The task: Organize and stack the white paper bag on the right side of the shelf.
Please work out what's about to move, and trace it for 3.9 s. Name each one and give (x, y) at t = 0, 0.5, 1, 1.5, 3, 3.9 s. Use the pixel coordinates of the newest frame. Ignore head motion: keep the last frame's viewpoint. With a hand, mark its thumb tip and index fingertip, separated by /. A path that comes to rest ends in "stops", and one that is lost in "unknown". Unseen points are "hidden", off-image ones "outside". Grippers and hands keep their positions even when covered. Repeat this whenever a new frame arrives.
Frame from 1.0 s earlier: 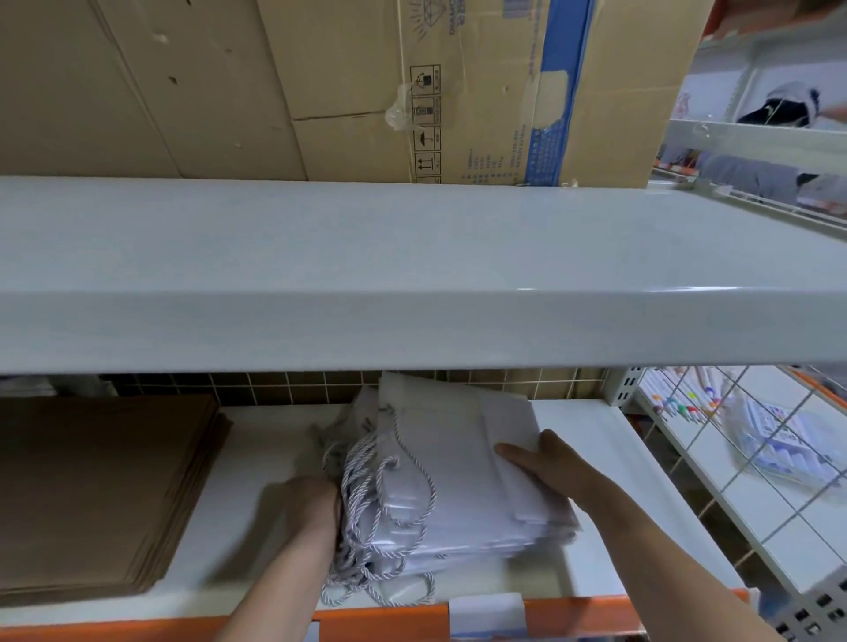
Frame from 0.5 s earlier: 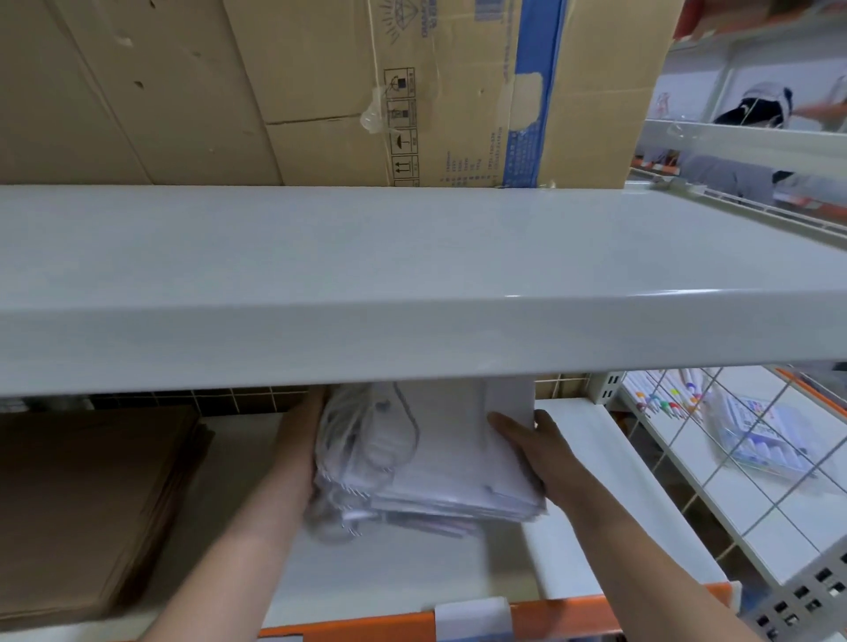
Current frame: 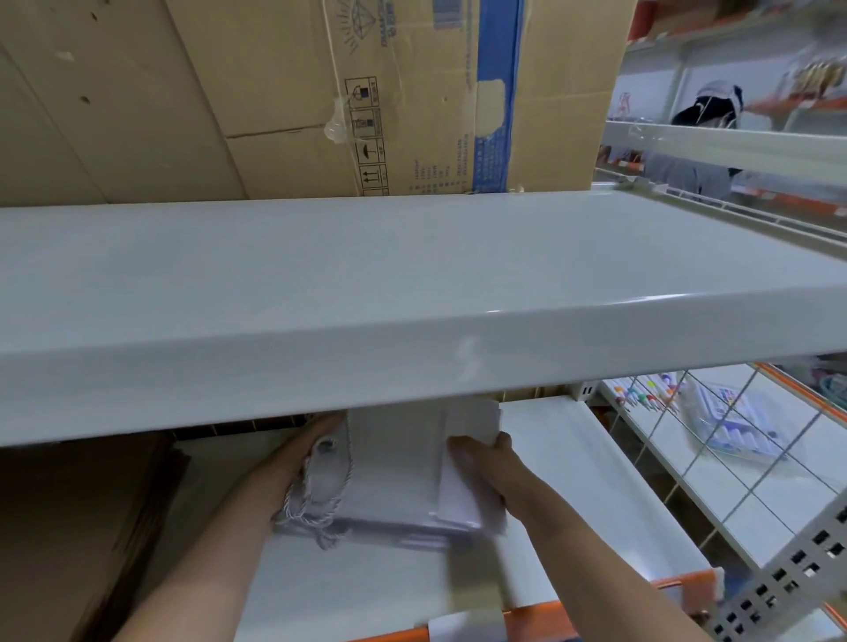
stack of white paper bags with rope handles: (394, 474) (372, 490) (364, 481) (371, 503) stops
left hand: (345, 414)/(349, 417) (312, 453)/(311, 456) (298, 500)/(295, 477) (324, 595)/(305, 542) (223, 479)/(216, 405) (316, 474)/(306, 451)
right hand: (450, 439)/(478, 442) (424, 456)/(454, 459) (437, 460)/(439, 416) (446, 515)/(430, 475) (444, 500)/(437, 456) (421, 477)/(444, 469)

